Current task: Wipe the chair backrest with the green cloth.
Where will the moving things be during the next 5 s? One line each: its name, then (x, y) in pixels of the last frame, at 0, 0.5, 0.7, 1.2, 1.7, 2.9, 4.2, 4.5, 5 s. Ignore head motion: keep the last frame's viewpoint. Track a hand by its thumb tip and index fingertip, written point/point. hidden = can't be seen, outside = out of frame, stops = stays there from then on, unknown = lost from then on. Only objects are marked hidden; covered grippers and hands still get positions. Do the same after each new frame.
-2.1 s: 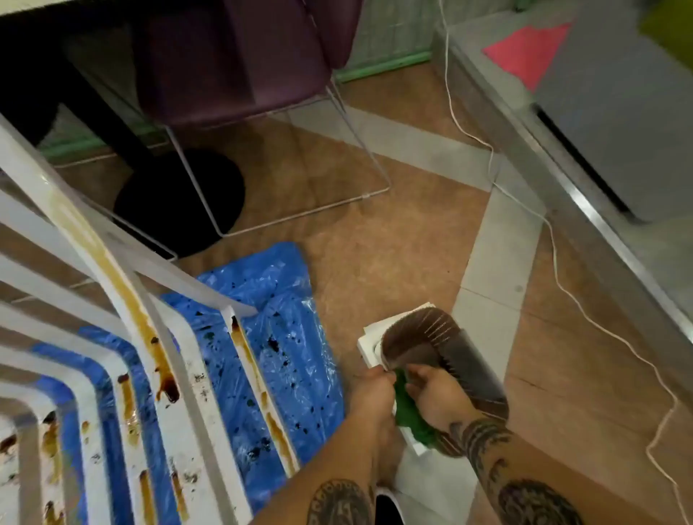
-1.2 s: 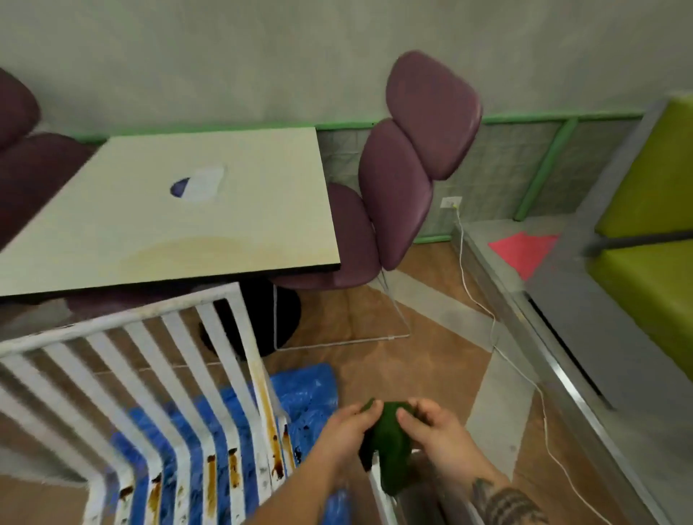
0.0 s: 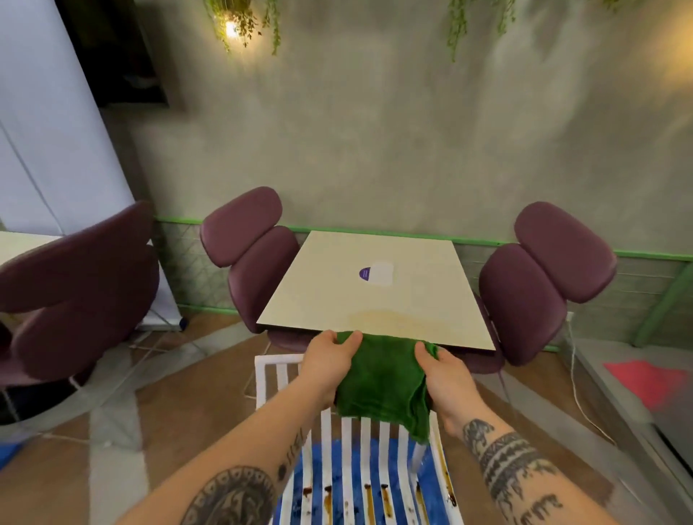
green cloth: (384, 381) (381, 400) (357, 406) (326, 406) (256, 358) (320, 363) (358, 352) (345, 358) (368, 350)
left hand: (359, 329)/(355, 344) (348, 352)/(375, 373) (340, 386)/(344, 389) (266, 389)/(270, 389) (249, 357)/(259, 355) (266, 356)/(270, 356) (319, 343)/(324, 342) (325, 348)/(328, 354) (331, 345)/(338, 346)
right hand: (418, 342)/(403, 352) (388, 369)/(382, 366) (366, 382)/(358, 378) (325, 384)/(325, 382) (261, 362)/(254, 352) (320, 350)/(321, 350) (355, 336)/(360, 341) (352, 363)/(345, 351) (376, 350)/(371, 344)

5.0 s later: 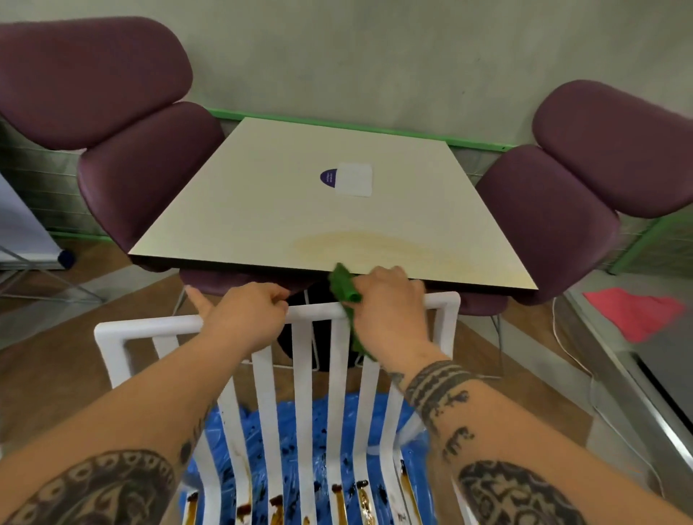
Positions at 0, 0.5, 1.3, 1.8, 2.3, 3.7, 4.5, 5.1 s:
green cloth: (346, 298) (410, 316) (455, 315) (218, 358) (212, 366) (180, 351) (233, 377) (219, 398)
left hand: (273, 292)/(287, 292) (307, 290)/(315, 308) (287, 277)/(282, 267) (142, 313)/(145, 314) stops
right hand: (364, 298)/(353, 288) (425, 324)/(415, 306) (463, 322)/(463, 307) (224, 362)/(218, 328) (221, 363)/(213, 339) (189, 357)/(191, 330) (246, 397)/(232, 365) (241, 415)/(224, 389)

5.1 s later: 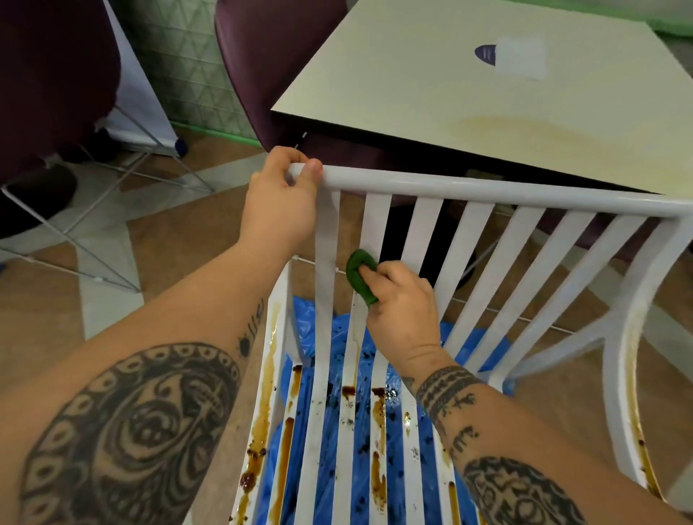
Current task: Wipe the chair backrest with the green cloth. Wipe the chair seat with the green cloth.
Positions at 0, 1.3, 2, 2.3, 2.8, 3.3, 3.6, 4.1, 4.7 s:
green cloth: (361, 275) (394, 364) (631, 389) outside outside outside outside (634, 303) outside
left hand: (312, 159)/(311, 165) (313, 163)/(299, 144) outside/(642, 330) (671, 293)/(673, 294) (689, 292)/(660, 296) outside (628, 282)/(624, 262) (626, 204)/(613, 179) (630, 200)/(615, 177)
right hand: (382, 298)/(367, 268) (403, 360)/(391, 334) (684, 335)/(633, 329) outside outside outside outside (653, 321)/(623, 292) (690, 280)/(680, 266)

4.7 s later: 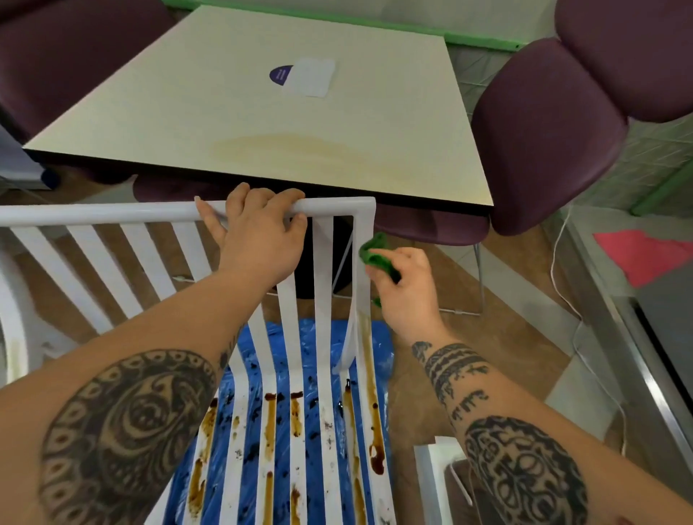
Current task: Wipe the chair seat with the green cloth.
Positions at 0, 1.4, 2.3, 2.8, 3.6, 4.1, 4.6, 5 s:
green cloth: (378, 260) (370, 310) (384, 384) (401, 416) (389, 385) (427, 487) (402, 484) (406, 435)
left hand: (298, 208)/(298, 188) (306, 202)/(299, 192) (306, 207)/(298, 195) (298, 213)/(300, 195) (300, 214)/(299, 196) (303, 215)/(300, 198) (310, 219)/(300, 197) (308, 262)/(296, 213)
right hand: (373, 266)/(370, 254) (374, 319)/(362, 306) (372, 362)/(366, 355) (386, 395)/(380, 394) (398, 349)/(391, 345) (394, 449)/(403, 463) (389, 436)/(393, 453) (400, 391)/(394, 403)

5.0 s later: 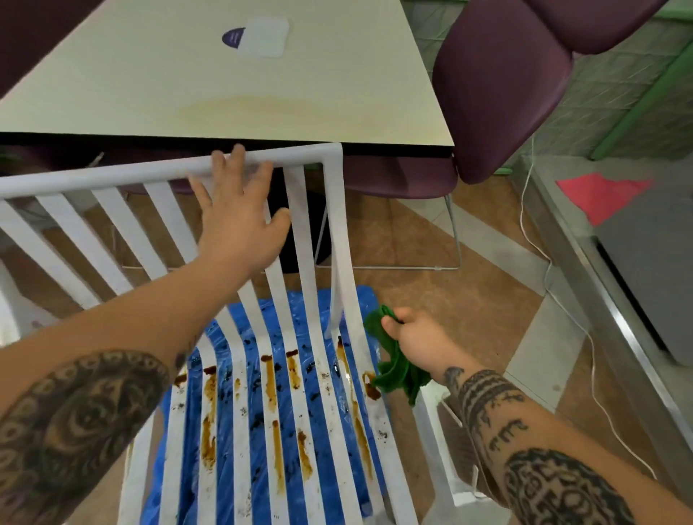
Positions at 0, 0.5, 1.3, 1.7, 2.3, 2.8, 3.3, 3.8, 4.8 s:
green cloth: (392, 356) (348, 317) (430, 403) (384, 360) (400, 397) (392, 441) (420, 490) outside (339, 472)
left hand: (283, 207)/(266, 161) (306, 291)/(316, 277) (341, 411)/(346, 395) (326, 360)/(330, 348) (352, 357)/(356, 349) (359, 415)/(361, 403) (345, 464)/(350, 441) (381, 515)/(391, 496) (314, 449)/(326, 436)
right hand: (383, 320)/(380, 332) (352, 278)/(326, 278) (422, 370)/(421, 356) (376, 338)/(368, 327) (394, 367)/(366, 366) (378, 436)/(374, 425) (398, 456)/(391, 446) (420, 510)/(397, 501) (378, 392)/(368, 386)

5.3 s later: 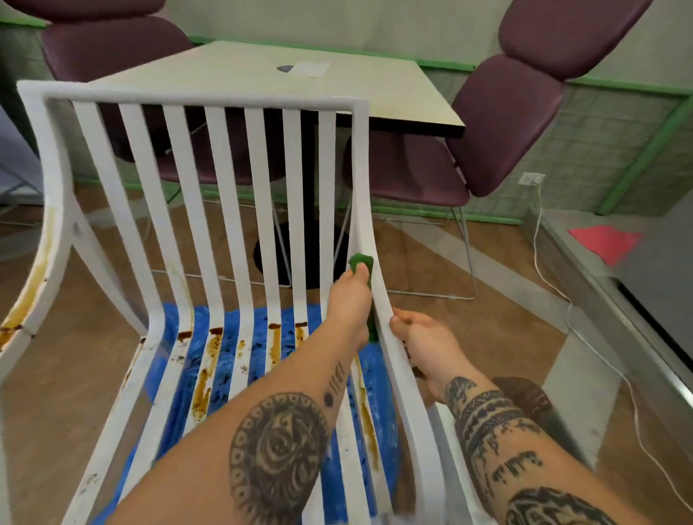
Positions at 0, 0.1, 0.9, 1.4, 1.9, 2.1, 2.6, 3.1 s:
green cloth: (364, 279) (361, 277) (370, 397) (397, 371) (402, 355) (396, 328) (386, 300) (412, 377)
left hand: (363, 266)/(376, 276) (352, 248)/(365, 261) (360, 358)/(372, 366) (368, 323)/(407, 332) (367, 312)/(379, 310) (362, 291)/(374, 291) (376, 297)/(377, 283) (340, 370)/(339, 359)
right hand: (393, 317)/(388, 311) (393, 319)/(388, 311) (393, 324)/(389, 323) (396, 338)/(401, 308) (400, 319)/(396, 322) (386, 292)/(389, 299) (375, 267)/(383, 281) (394, 333)/(406, 352)

